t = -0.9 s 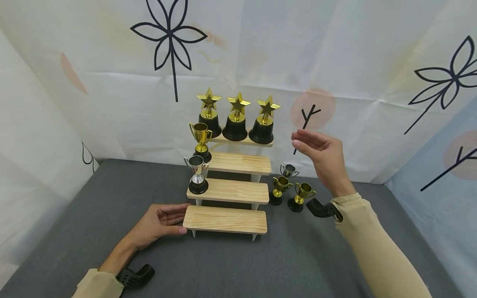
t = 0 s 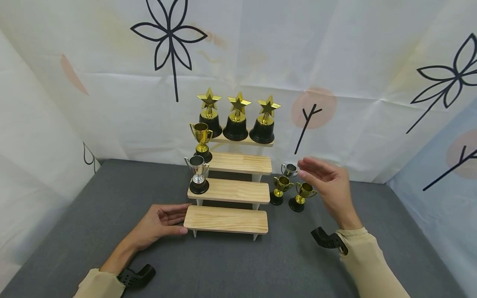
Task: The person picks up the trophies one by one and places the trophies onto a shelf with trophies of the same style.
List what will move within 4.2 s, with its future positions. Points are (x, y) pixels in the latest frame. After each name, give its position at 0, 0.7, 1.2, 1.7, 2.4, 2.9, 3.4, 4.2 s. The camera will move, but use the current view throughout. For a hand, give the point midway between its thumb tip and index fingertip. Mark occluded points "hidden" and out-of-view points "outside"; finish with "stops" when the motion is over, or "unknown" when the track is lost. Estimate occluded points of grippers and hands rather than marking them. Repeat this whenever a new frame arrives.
gold cup trophy: (301, 196) (301, 196) (301, 196) (301, 196) (301, 197) (301, 196) (301, 196) (313, 188)
right hand: (301, 167) (305, 177) (311, 180) (312, 182) (306, 187) (304, 189) (304, 189) (317, 181)

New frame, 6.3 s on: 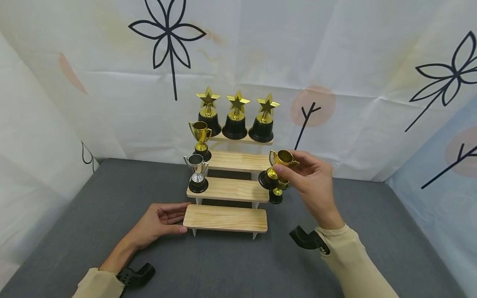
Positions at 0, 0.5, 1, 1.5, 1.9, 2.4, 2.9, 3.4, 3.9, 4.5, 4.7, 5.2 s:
gold cup trophy: (276, 169) (255, 158) (243, 149) (238, 146) stops
right hand: (279, 162) (255, 149) (241, 138) (236, 133) (233, 134) (231, 133) (234, 136) (246, 142) (260, 153) (274, 164) (277, 164) (286, 165)

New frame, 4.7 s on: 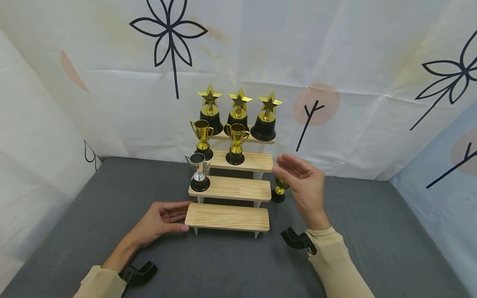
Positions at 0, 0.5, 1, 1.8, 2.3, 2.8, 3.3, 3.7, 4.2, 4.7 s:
gold cup trophy: (281, 188) (281, 188) (281, 188) (280, 188) (281, 187) (281, 186) (286, 179) (290, 175) (294, 173) (297, 173)
right hand: (279, 163) (288, 164) (287, 169) (281, 179) (280, 182) (281, 180) (287, 173) (293, 168) (298, 166) (303, 168)

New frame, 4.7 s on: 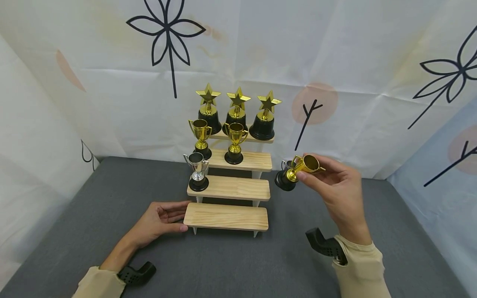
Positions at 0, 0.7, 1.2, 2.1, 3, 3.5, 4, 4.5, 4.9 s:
gold cup trophy: (296, 172) (290, 172) (279, 161) (267, 148) stops
right hand: (301, 167) (296, 166) (283, 153) (266, 138) (262, 136) (262, 140) (267, 143) (277, 151) (282, 159)

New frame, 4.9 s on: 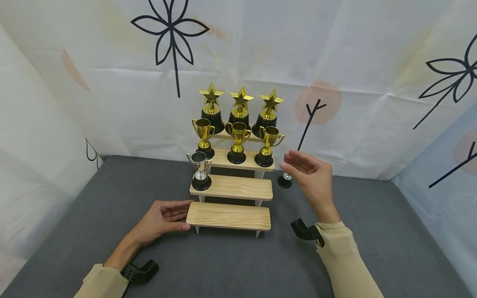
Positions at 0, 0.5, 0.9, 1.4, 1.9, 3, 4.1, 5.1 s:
silver cup trophy: (288, 175) (288, 175) (288, 175) (288, 175) (288, 175) (288, 174) (296, 169) (292, 171)
right hand: (285, 159) (288, 162) (296, 160) (307, 156) (302, 160) (292, 166) (303, 159) (298, 163)

